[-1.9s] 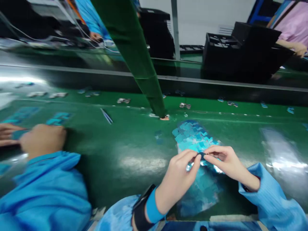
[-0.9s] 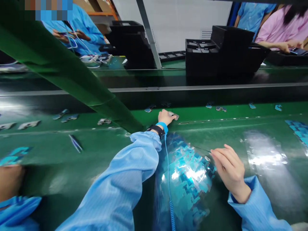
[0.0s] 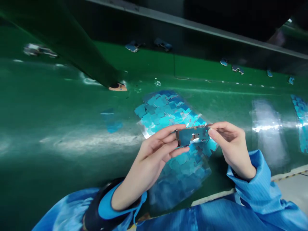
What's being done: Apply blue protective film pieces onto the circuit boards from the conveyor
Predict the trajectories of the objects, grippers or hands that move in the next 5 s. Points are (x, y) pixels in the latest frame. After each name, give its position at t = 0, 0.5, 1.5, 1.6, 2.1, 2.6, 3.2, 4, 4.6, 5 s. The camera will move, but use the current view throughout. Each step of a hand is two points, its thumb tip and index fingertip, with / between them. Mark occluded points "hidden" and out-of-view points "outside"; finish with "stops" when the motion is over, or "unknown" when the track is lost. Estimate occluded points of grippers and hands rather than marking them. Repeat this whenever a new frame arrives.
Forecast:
phone circuit board: (193, 135) (191, 137) (190, 138) (190, 137) (191, 138) (190, 137) (190, 137) (188, 120) (225, 70) (225, 70)
blue protective film piece: (193, 135) (192, 137) (191, 138) (191, 138) (191, 138) (190, 138) (190, 137) (188, 120) (225, 70) (225, 70)
clear backing sheet of blue film pieces: (178, 164) (178, 164) (178, 164) (178, 164) (178, 164) (178, 164) (178, 164) (178, 164) (178, 164) (170, 171)
left hand: (181, 140)/(186, 126) (186, 149)/(189, 128) (189, 150)/(189, 129) (189, 150)/(189, 128) (190, 144)/(189, 129) (188, 146)/(187, 131) (188, 144)/(184, 131) (180, 134)/(174, 115) (145, 115)/(147, 106) (162, 123)/(161, 130)
right hand: (207, 131)/(208, 131) (206, 133)/(208, 133) (206, 133)/(207, 134) (205, 133)/(207, 134) (205, 136)/(206, 133) (204, 136)/(205, 134) (204, 136)/(206, 136) (200, 119)/(197, 120) (190, 118)/(191, 101) (183, 139)/(179, 129)

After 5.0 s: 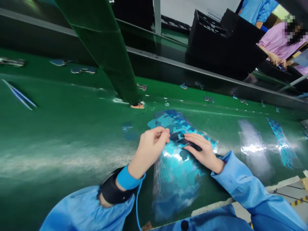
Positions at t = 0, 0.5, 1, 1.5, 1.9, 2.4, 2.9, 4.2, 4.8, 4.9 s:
clear backing sheet of blue film pieces: (176, 172) (175, 171) (179, 154) (179, 172) (177, 174) (179, 175) (179, 175) (188, 175) (185, 168) (187, 169)
left hand: (172, 133)/(170, 139) (182, 134)/(171, 133) (183, 135)/(173, 127) (181, 135)/(179, 129) (177, 140)/(179, 131) (178, 134)/(178, 129) (180, 135)/(179, 129) (180, 140)/(178, 131) (186, 145)/(186, 133) (184, 142)/(185, 132)
right hand: (185, 148)/(183, 140) (188, 149)/(184, 139) (189, 145)/(184, 143) (188, 143)/(187, 138) (192, 145)/(187, 144) (187, 146)/(186, 142) (188, 146)/(185, 143) (189, 155)/(182, 152) (191, 152)/(186, 153) (189, 154)/(185, 154)

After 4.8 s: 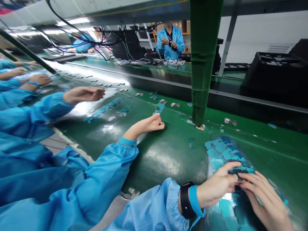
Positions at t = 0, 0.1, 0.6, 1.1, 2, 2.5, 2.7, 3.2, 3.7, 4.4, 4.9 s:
phone circuit board: (231, 122) (231, 122) (231, 122) (231, 122) (231, 122) (291, 126) (304, 134) (250, 177) (246, 185) (245, 190) (244, 191)
blue protective film piece: hidden hidden hidden (232, 163) (280, 166) (289, 173) (288, 177) (254, 183) (250, 180) (249, 183) (248, 183)
clear backing sheet of blue film pieces: (236, 209) (237, 211) (227, 203) (230, 204) (236, 203) stops
left hand: (244, 178)/(243, 165) (242, 174)/(241, 163) (231, 166)/(231, 154) (230, 167)/(232, 175) (241, 122)/(238, 118) (250, 124)/(248, 123) (257, 133)/(252, 132) (244, 172)/(239, 166) (242, 179)/(244, 172) (243, 188)/(244, 174) (242, 186)/(241, 172)
right hand: (247, 191)/(241, 188) (244, 191)/(240, 189) (255, 175)/(258, 178) (237, 167)/(236, 164) (303, 179)/(299, 182) outside/(307, 184) outside (269, 188)/(272, 190) (264, 186)/(268, 187) (262, 190)/(266, 188) (263, 190)/(266, 188)

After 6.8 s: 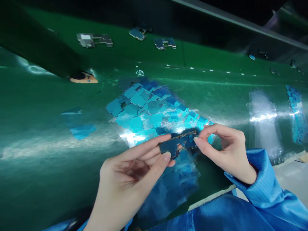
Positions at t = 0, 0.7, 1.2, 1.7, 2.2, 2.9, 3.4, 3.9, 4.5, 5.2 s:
phone circuit board: (179, 143) (179, 139) hidden outside (260, 43) stops
phone circuit board: (95, 40) (95, 40) (95, 40) (95, 40) (123, 40) (11, 139) stops
phone circuit board: (31, 10) (31, 10) (31, 10) (31, 10) (31, 10) (31, 10) (88, 38) (58, 145) (74, 217) hidden
blue protective film piece: (179, 143) (179, 139) hidden outside (260, 43) stops
clear backing sheet of blue film pieces: (171, 176) (171, 176) (171, 176) (171, 176) (171, 176) (171, 176) (171, 176) (171, 176) (163, 176) (157, 191)
left hand: (172, 157)/(168, 137) (174, 151)/(171, 134) (177, 147)/(174, 124) (143, 136)/(152, 127) (151, 132)/(157, 130) (149, 155)/(159, 154) (144, 138)/(153, 137) (122, 116)/(130, 98) (137, 133)/(144, 142) (134, 137)/(131, 160)
right hand: (195, 139)/(199, 145) (197, 133)/(195, 127) (194, 102)/(197, 108) (189, 39)/(191, 30) (128, 44)/(128, 36) (65, 79)/(73, 74) (99, 42)/(102, 33) (124, 106)/(137, 103) (169, 129)/(165, 120) (165, 152)/(153, 133)

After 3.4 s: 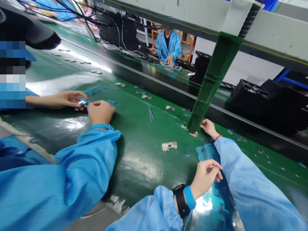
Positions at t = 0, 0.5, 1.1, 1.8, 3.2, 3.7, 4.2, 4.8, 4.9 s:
phone circuit board: (202, 124) (213, 157) (214, 178) (218, 179) (235, 197) (233, 195) (234, 169) (239, 167) (239, 167)
blue protective film piece: hidden hidden hidden hidden (230, 184) (233, 189) (239, 182) (234, 185) (236, 186)
clear backing sheet of blue film pieces: (214, 202) (214, 202) (215, 208) (218, 207) (224, 220) (222, 217) (218, 212) stops
left hand: (219, 170)/(223, 172) (218, 157)/(214, 151) (213, 167)/(212, 174) (217, 167)/(211, 178) (231, 183)/(224, 198) (229, 190)/(217, 203) (220, 170)/(217, 164) (225, 174)/(220, 168) (225, 175)/(221, 168)
right hand: (200, 124)/(201, 121) (213, 153)/(214, 153) (221, 176)/(220, 169) (221, 187)/(222, 170) (226, 190)/(228, 189) (239, 186)/(238, 187) (250, 186)/(251, 185) (244, 186)/(245, 187) (245, 186)/(246, 187)

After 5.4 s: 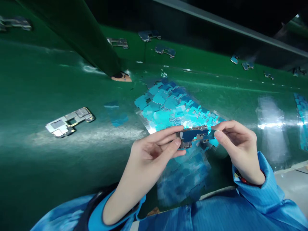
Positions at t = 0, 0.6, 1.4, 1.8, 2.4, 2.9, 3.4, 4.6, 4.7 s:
blue protective film piece: (197, 135) (195, 138) (194, 139) (193, 139) (193, 138) (193, 138) (193, 138) (190, 137) (191, 136)
left hand: (187, 142)/(184, 127) (183, 146)/(185, 129) (181, 148)/(186, 131) (182, 149)/(186, 131) (187, 146)/(186, 130) (186, 145)/(184, 130) (185, 144)/(183, 130) (181, 147)/(181, 130) (181, 147)/(181, 130)
right hand: (213, 132)/(215, 134) (208, 133)/(209, 137) (206, 134)/(208, 137) (205, 134)/(207, 136) (205, 133)/(207, 135) (206, 133)/(207, 135) (204, 133)/(205, 134) stops

